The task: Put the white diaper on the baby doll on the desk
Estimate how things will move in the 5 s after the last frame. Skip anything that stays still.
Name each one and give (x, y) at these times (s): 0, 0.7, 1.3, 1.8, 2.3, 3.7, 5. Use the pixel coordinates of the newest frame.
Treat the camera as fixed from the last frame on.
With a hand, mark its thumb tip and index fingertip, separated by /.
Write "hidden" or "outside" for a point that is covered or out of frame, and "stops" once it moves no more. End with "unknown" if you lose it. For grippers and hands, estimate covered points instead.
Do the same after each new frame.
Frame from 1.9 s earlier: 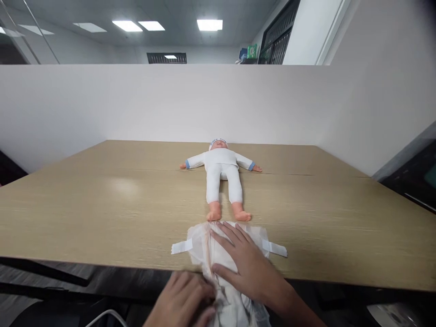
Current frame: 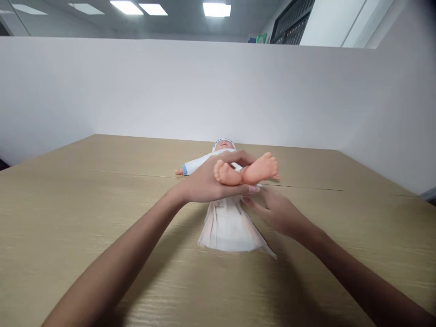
white diaper: (228, 218) (231, 215) (230, 218) (229, 179) (228, 206) (232, 210) (223, 213)
baby doll in white outfit: (224, 162) (227, 171) (226, 171) (228, 165) (228, 184) stops
left hand: (260, 193)/(261, 173) (196, 237)/(219, 221) (218, 244)/(219, 224) (220, 158)/(216, 166) (209, 183)/(209, 187) (234, 192)/(235, 174) (216, 182)/(211, 185)
right hand: (243, 197)/(238, 192) (267, 229)/(250, 226) (254, 248)/(246, 223) (242, 163)/(238, 168) (254, 191)/(254, 199) (250, 208)/(243, 192) (221, 186)/(229, 194)

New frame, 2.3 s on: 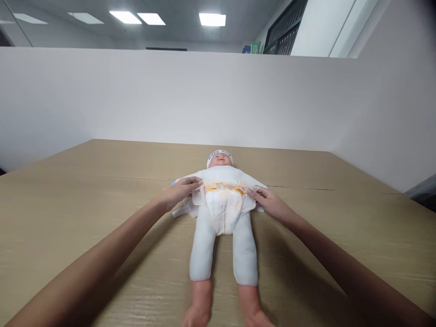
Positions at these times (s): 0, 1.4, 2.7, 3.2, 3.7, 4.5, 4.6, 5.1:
left hand: (205, 184)/(205, 189) (227, 191)/(229, 175) (211, 183)/(207, 186) (224, 229)/(220, 231) (242, 204)/(242, 190) (243, 206)/(238, 191) (243, 206)/(239, 190) (231, 227)/(231, 230)
right hand: (248, 191)/(249, 199) (243, 207)/(236, 192) (216, 187)/(223, 194) (243, 203)/(252, 202) (239, 191)/(244, 198) (238, 191)/(240, 193) (243, 199)/(237, 191) (244, 247)/(232, 244)

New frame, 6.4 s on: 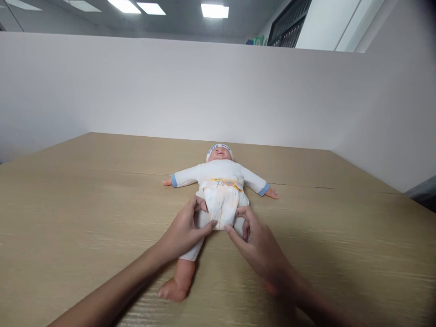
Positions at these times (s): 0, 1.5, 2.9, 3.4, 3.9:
white diaper: (221, 203) (220, 207) (261, 249) outside outside
baby doll in white outfit: (221, 181) (221, 181) (243, 214) outside outside
left hand: (215, 221)/(206, 214) (210, 207)/(214, 210) (195, 227)/(183, 227) unknown
right hand: (228, 227)/(234, 220) (231, 220)/(232, 222) (263, 200)/(255, 194) unknown

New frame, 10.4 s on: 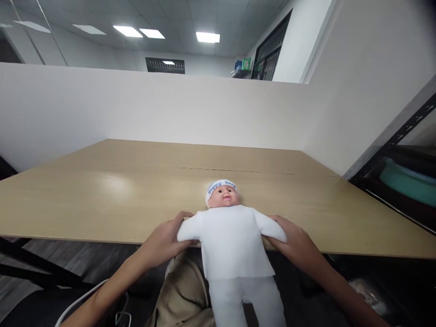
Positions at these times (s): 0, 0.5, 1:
baby doll in white outfit: (235, 254) (222, 208) (215, 175)
left hand: (196, 240)/(195, 219) (194, 199)/(184, 196) (193, 173)/(186, 167)
right hand: (267, 231)/(265, 226) (249, 202)/(250, 198) (240, 177)/(239, 171)

